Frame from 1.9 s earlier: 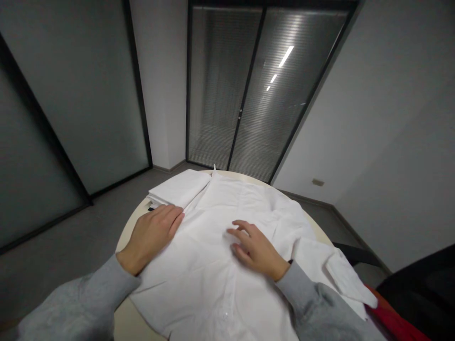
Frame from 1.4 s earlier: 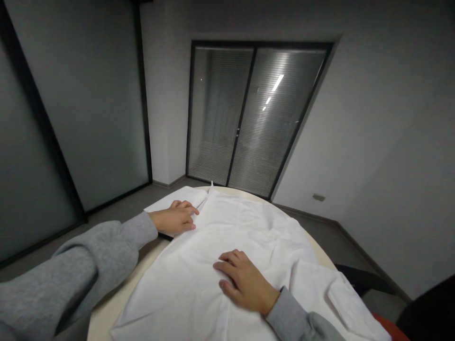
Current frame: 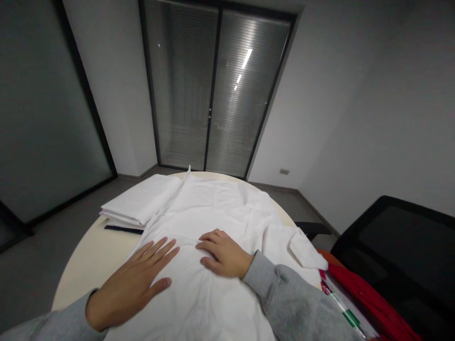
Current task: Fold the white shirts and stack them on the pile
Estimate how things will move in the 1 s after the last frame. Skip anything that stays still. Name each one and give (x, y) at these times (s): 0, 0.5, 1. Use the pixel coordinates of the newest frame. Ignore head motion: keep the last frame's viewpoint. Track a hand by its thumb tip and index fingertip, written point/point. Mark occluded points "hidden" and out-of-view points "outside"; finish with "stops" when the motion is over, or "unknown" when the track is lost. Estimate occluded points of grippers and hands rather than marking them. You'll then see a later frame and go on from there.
left hand: (169, 281)/(181, 250) (169, 278)/(178, 248) (142, 238)/(137, 237)

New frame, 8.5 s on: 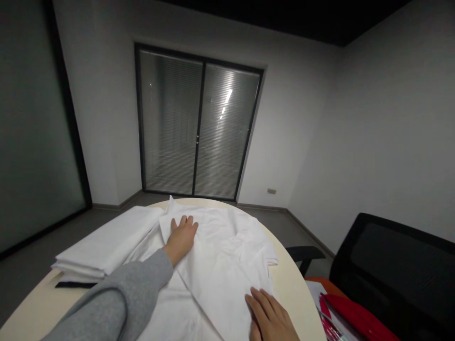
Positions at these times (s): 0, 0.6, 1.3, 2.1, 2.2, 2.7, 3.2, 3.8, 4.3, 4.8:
white button-up shirt: (203, 275) (205, 279) (203, 281) (202, 280) (202, 280) (202, 284) (202, 280) (201, 279) (200, 290) (197, 304)
left hand: (187, 234)/(195, 231) (186, 230)/(184, 220) (175, 227)/(178, 218) (200, 241)/(201, 230) (201, 239)/(202, 229) (199, 231)/(200, 233) (182, 222)/(184, 211) (190, 225)/(192, 212) (202, 235)/(200, 226) (207, 271)/(212, 253)
right hand: (260, 321)/(246, 298) (260, 324)/(249, 299) (263, 336)/(253, 301) (263, 338)/(252, 302) (262, 340)/(251, 302) (266, 336)/(263, 302) (264, 334)/(263, 303) (265, 333)/(263, 303) (263, 333)/(263, 298) outside/(233, 327)

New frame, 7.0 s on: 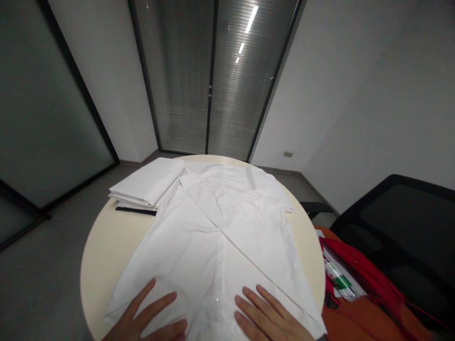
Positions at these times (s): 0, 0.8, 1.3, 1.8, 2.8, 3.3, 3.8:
right hand: outside/(236, 318) (255, 324)/(245, 310) (250, 298)/(253, 273) (234, 334)/(228, 303) (249, 329)/(235, 313) (263, 292)/(255, 256) (265, 284)/(258, 251)

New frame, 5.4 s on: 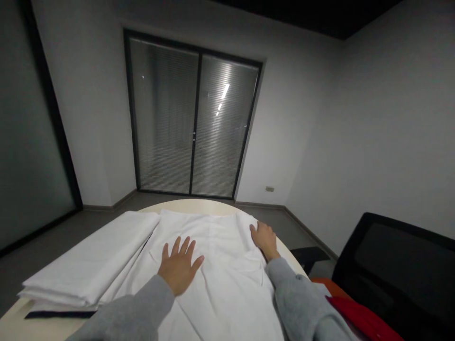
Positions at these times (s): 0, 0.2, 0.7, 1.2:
white button-up shirt: (208, 284) (210, 279) (207, 277) (209, 273)
left hand: (201, 256)/(195, 241) (201, 257)/(196, 242) (181, 213)/(179, 208) (181, 204)/(180, 202)
right hand: (252, 223)/(256, 220) (251, 225)/(256, 223) (257, 222)/(255, 220) (259, 219)/(261, 209)

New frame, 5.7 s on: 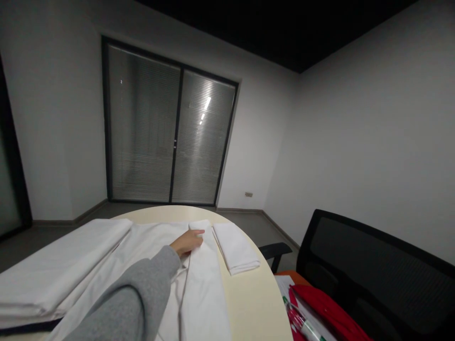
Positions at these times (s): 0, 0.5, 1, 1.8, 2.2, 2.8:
left hand: (202, 242)/(204, 234) (194, 236)/(196, 221) (199, 238)/(200, 231) (199, 235)/(199, 226) stops

